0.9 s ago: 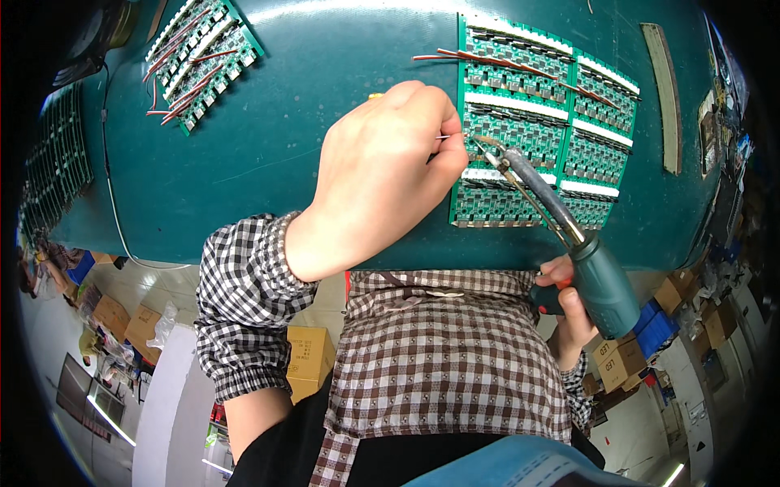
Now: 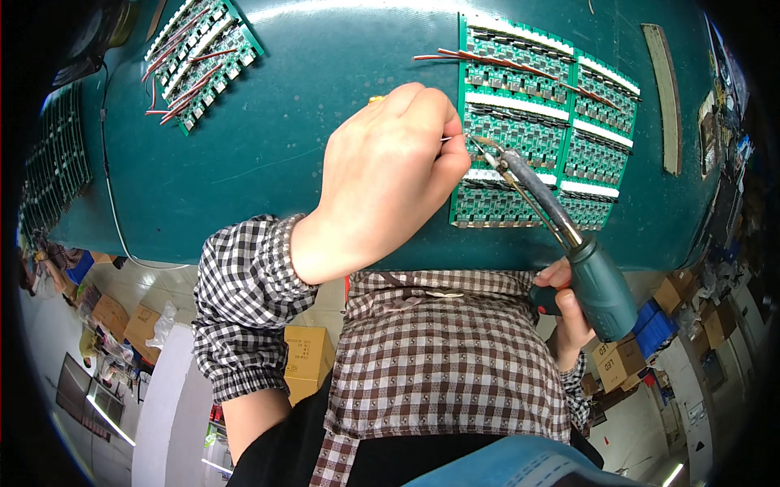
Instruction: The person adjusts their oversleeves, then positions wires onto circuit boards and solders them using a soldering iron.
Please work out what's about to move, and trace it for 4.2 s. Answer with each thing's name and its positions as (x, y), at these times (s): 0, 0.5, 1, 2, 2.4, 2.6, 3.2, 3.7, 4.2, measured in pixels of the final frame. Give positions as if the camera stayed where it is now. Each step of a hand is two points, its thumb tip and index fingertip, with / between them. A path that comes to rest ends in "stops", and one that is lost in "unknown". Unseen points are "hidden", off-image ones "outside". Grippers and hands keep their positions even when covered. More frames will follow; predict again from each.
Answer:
green soldering gun: (578, 246) (578, 245) (578, 246) (577, 246) (580, 248) (580, 248) (574, 245) (583, 249) (616, 242)
right hand: (552, 295)/(580, 242) (549, 295)/(580, 242) (549, 296)/(575, 246) (551, 295)/(573, 248) (553, 294)/(576, 248) (549, 294)/(575, 247) (554, 289)/(564, 246) (561, 294)/(568, 252) (596, 287)/(589, 251)

